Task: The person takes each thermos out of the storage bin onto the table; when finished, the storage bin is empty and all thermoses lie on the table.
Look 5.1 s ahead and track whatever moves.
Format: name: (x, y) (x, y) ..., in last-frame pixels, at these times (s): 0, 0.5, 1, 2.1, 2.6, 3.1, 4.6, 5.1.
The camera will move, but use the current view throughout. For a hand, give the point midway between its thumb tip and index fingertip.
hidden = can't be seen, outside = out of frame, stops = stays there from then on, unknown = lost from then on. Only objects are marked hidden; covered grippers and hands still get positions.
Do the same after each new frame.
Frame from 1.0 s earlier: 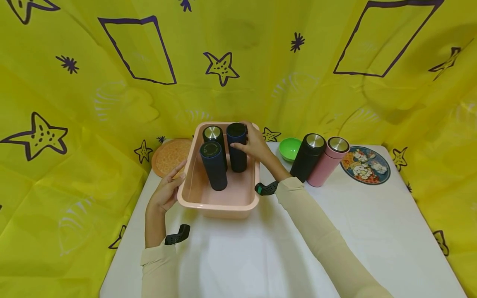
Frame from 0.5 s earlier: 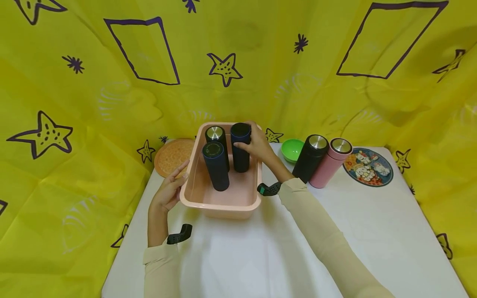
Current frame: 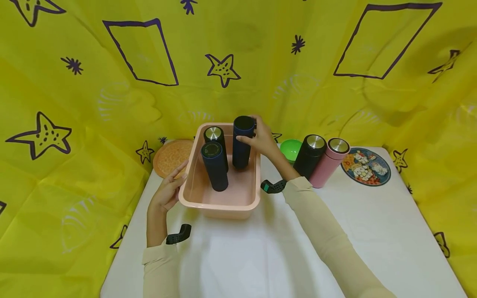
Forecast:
navy thermos with plain black top: (242, 142) (244, 134) (249, 126) (286, 143) (302, 160) (308, 171) (308, 175) (307, 175)
right hand: (247, 127) (249, 117) (254, 106) (297, 122) (313, 144) (321, 158) (319, 164) (321, 163)

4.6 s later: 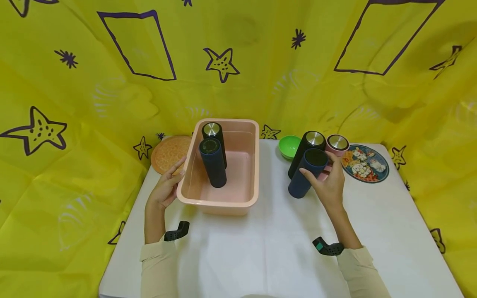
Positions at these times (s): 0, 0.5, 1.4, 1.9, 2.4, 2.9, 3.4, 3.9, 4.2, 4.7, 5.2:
right hand: (318, 161) (321, 160) (325, 161) (327, 158) (329, 146) (310, 135) (269, 133) (239, 129) (228, 132) (222, 140) (217, 146)

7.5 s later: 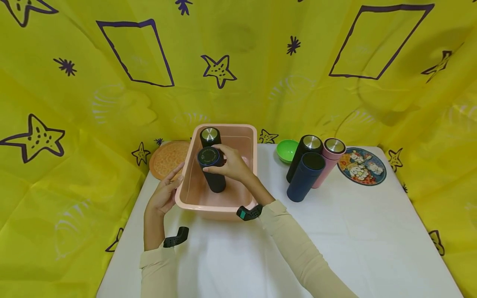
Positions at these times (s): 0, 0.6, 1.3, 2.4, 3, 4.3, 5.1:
navy thermos with printed top: (212, 170) (212, 168) (221, 146) (277, 159) (309, 177) (337, 184) (327, 180)
right hand: (210, 159) (210, 154) (224, 125) (286, 127) (321, 151) (349, 166) (340, 166)

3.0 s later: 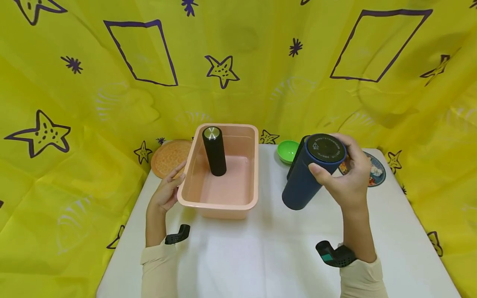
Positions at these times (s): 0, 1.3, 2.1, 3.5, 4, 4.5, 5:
navy thermos with printed top: (312, 171) (342, 180) (329, 175) stops
right hand: (322, 150) (349, 166) (340, 166) (342, 166) (342, 165) (350, 160) (359, 140)

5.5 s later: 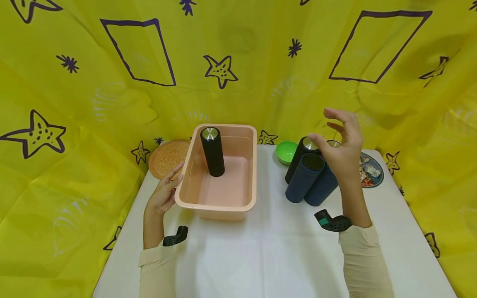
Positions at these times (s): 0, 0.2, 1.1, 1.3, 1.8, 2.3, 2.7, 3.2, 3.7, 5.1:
black thermos with silver top: (212, 151) (212, 151) (212, 151) (212, 151) (212, 151) (212, 151) (213, 151) (213, 152) (213, 151) (215, 134)
right hand: (321, 121) (305, 120) (243, 128) (235, 129) (224, 134) (219, 135) (217, 137) (214, 140) (213, 139) (216, 119)

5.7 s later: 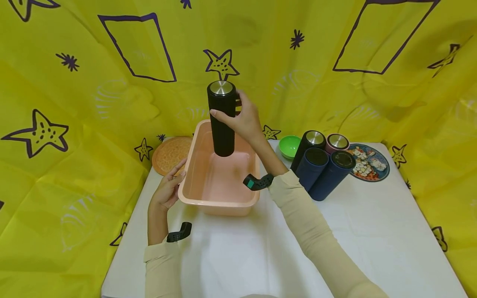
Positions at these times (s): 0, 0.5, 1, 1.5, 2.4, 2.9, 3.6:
black thermos with silver top: (222, 118) (239, 114) (263, 125) (292, 145) (311, 184) (314, 189) (314, 192)
right hand: (224, 101) (242, 97) (267, 111) (299, 134) (319, 175) (324, 180) (323, 184)

